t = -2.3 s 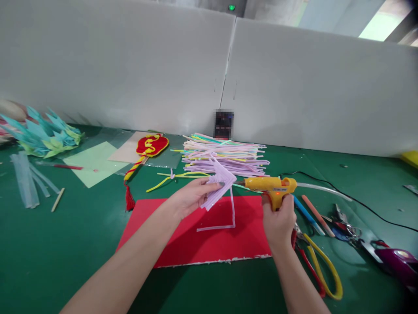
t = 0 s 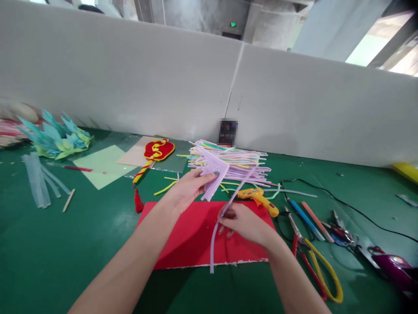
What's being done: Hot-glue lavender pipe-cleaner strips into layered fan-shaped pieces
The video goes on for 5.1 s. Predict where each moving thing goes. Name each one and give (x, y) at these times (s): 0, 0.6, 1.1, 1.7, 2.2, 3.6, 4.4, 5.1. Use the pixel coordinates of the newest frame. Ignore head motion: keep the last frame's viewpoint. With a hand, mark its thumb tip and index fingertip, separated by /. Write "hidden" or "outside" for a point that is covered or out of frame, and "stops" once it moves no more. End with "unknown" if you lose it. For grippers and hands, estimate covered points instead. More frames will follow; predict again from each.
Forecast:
layered lavender pipe-cleaner fan: (215, 173) (217, 199) (219, 221) (224, 227) (225, 228) (224, 234) (221, 235) (220, 235)
L-shaped lavender pipe-cleaner strip: (218, 222) (236, 238) (236, 237) (236, 238) (237, 238) hidden hidden hidden
left hand: (217, 176)/(218, 172) (219, 205)/(219, 201) (217, 228)/(209, 224) (221, 233)/(215, 227) (222, 235)/(217, 229) (218, 223)/(221, 217) (211, 261)/(213, 254) (206, 258)/(211, 252)
right hand: (219, 220)/(218, 221) (233, 229)/(237, 236) (234, 229)/(237, 234) (238, 241)/(238, 238) (239, 241)/(238, 239) (242, 241)/(234, 236) (239, 244)/(227, 238) (240, 244)/(227, 238)

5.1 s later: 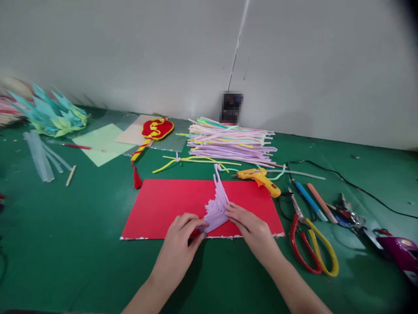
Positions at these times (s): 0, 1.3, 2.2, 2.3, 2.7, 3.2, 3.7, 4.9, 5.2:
left hand: (201, 231)/(207, 226) (195, 231)/(200, 228) (195, 230)/(201, 228) (194, 230)/(201, 228) (195, 229)/(201, 228) (193, 226)/(200, 223) (193, 226)/(200, 218) stops
right hand: (236, 220)/(224, 214) (235, 219)/(226, 207) (234, 219)/(226, 207) (235, 219)/(226, 207) (235, 219)/(226, 207) (234, 219)/(226, 206) (269, 188)/(272, 183) (270, 182)/(271, 181) (274, 183)/(277, 179)

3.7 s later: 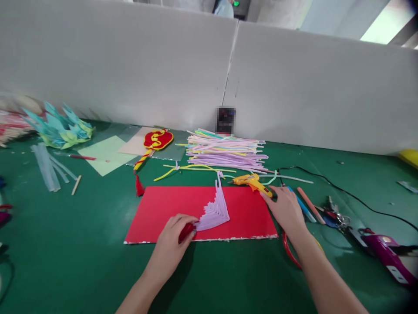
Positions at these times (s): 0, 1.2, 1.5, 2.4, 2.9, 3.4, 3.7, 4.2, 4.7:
red rectangular board: (201, 213) (201, 213) (201, 213) (202, 212) (208, 208) stops
red and yellow handled scissors: (292, 243) (292, 243) (292, 243) (292, 243) (292, 243) (295, 229) (295, 231) (295, 230) (301, 229)
left hand: (193, 229)/(199, 222) (193, 230)/(200, 222) (193, 232)/(199, 222) (155, 214)/(150, 203) (161, 207)/(156, 197) stops
right hand: (263, 193)/(266, 188) (264, 187)/(265, 186) (267, 188)/(270, 184) (265, 213)/(261, 204) (268, 213)/(263, 204) (287, 225)/(288, 213) (291, 231)/(293, 218) (291, 231)/(298, 211) (296, 228)/(303, 212)

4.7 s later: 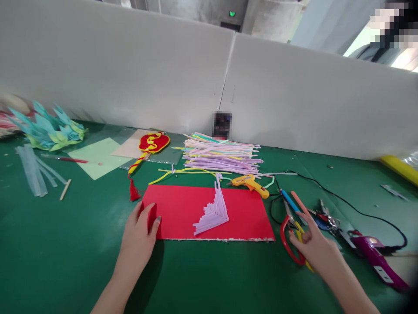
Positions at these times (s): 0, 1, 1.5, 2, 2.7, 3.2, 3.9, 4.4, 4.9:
left hand: (157, 215)/(153, 205) (156, 215)/(153, 205) (157, 215)/(153, 204) (156, 215)/(153, 204) (162, 215)/(161, 205) (162, 213)/(162, 202) (210, 195)/(211, 199) (214, 200)/(215, 200) (211, 199)/(215, 198)
right hand: (290, 231)/(296, 215) (290, 224)/(294, 209) (294, 225)/(299, 208) (290, 221)/(291, 212) (270, 221)/(267, 209) (272, 213)/(271, 205) (234, 197)/(232, 204) (231, 202)/(228, 200) (227, 204)/(224, 199)

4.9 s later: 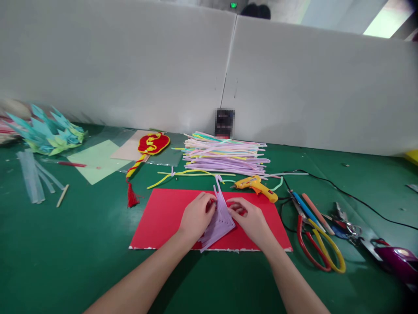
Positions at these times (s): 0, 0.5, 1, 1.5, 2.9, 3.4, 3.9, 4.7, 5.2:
layered lavender pipe-cleaner fan: (221, 221) (219, 221) (218, 221) (222, 212) (217, 207) (217, 206) (217, 204) (236, 187) (235, 188)
left hand: (213, 204)/(218, 202) (211, 199)/(215, 197) (208, 195)/(210, 192) (215, 203)/(215, 196) (213, 203)/(213, 196) (213, 202)/(213, 196) (214, 201)/(214, 194) (214, 198)/(214, 203) (211, 196)/(212, 205)
right hand: (231, 210)/(228, 203) (226, 210)/(227, 200) (226, 210)/(228, 201) (233, 202)/(235, 195) (228, 204)/(229, 210) (229, 204)/(229, 209) (227, 207)/(228, 208) (246, 194)/(247, 193) (246, 195)/(246, 195)

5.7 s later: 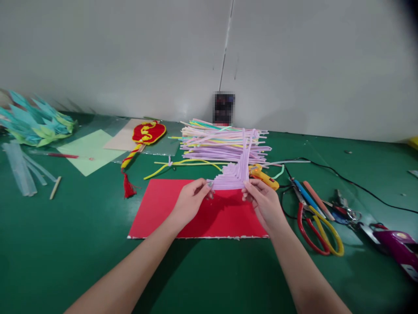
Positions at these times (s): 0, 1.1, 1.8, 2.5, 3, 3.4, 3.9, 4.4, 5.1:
layered lavender pipe-cleaner fan: (235, 175) (236, 175) (233, 176) (228, 180) (228, 181) (228, 181) (227, 182) (226, 182) (232, 178)
left hand: (209, 184)/(209, 196) (210, 183)/(210, 195) (211, 185)/(210, 198) (216, 191)/(215, 187) (219, 195)/(217, 189) (217, 195)/(219, 193) (216, 196)/(219, 194) (217, 196)/(218, 192) (207, 180)/(207, 188)
right hand: (246, 183)/(246, 184) (246, 184)/(247, 185) (244, 185)/(244, 185) (239, 188)/(238, 188) (239, 188)/(238, 189) (239, 189)/(238, 189) (238, 189)/(237, 189) (237, 190)/(236, 191) (242, 185)/(243, 185)

